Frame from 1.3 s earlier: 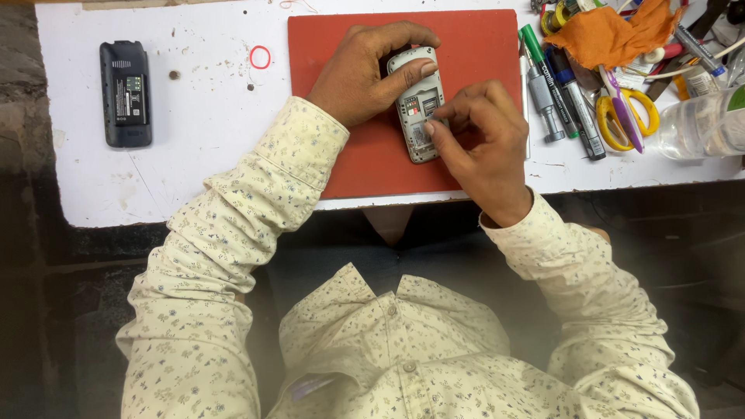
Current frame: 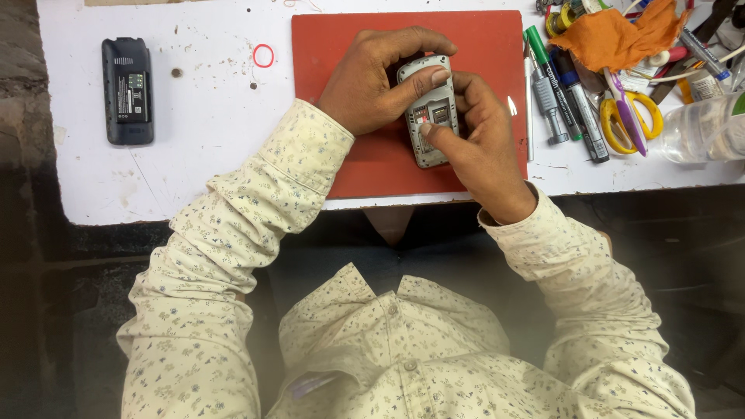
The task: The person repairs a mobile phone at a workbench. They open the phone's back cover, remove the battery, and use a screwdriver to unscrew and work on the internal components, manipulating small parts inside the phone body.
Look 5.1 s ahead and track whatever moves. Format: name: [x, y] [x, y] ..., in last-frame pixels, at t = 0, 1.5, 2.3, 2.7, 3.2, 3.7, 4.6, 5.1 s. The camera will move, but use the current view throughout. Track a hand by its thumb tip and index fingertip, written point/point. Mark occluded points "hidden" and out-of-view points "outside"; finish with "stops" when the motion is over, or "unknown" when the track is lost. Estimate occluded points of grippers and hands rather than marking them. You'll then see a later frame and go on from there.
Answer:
right hand: [426, 125]/[432, 83] [435, 122]/[434, 83] [436, 120]/[436, 80] [438, 122]/[435, 81] [436, 119]/[435, 83] [436, 121]/[435, 83] [438, 120]/[434, 83] [434, 113]/[433, 80]

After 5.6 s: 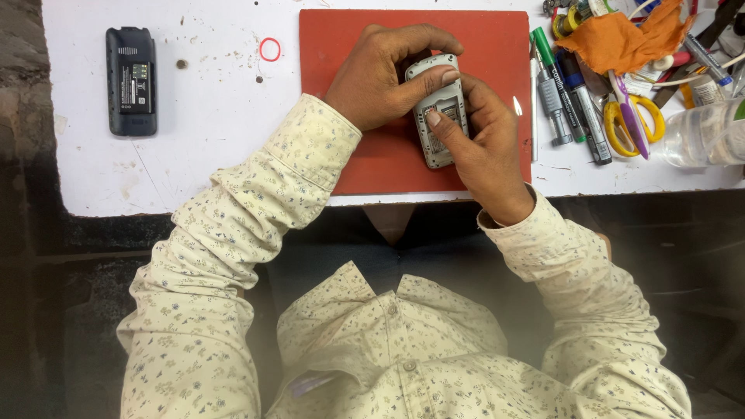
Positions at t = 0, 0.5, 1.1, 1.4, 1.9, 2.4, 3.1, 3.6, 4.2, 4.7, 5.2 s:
grey opened mobile phone body: [439, 111] [439, 111] [438, 111] [437, 110] [440, 111] [440, 112] [437, 111] [441, 106] [437, 106] [441, 88] [441, 92]
left hand: [451, 76]/[456, 54] [452, 75]/[456, 56] [451, 74]/[455, 53] [451, 69]/[455, 50] [450, 71]/[456, 53] [450, 75]/[457, 55] [451, 73]/[455, 54] [452, 69]/[457, 49] [449, 65]/[455, 47] [428, 66]/[430, 28] [423, 91]/[434, 53]
right hand: [433, 114]/[434, 81] [432, 113]/[435, 81] [433, 114]/[432, 82] [447, 118]/[437, 75] [439, 110]/[437, 75] [435, 113]/[437, 77] [434, 112]/[434, 78] [435, 109]/[437, 71] [433, 109]/[436, 70] [447, 96]/[458, 58] [458, 89]/[458, 65]

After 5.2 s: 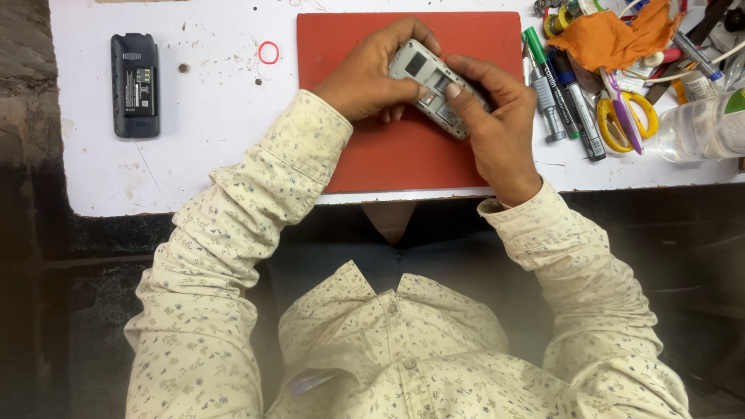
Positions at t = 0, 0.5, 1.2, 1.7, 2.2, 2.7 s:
grey opened mobile phone body: [438, 90] [417, 48] [421, 60] [429, 71] stops
left hand: [419, 89]/[430, 51] [399, 43]/[399, 18] [399, 52]/[404, 31] [409, 61]/[416, 41] [417, 65]/[420, 45] [421, 68]/[430, 41]
right hand: [453, 87]/[453, 62] [509, 100]/[521, 98] [511, 101]/[520, 102] [464, 87]/[461, 79] [451, 82]/[446, 74] [450, 81]/[443, 75]

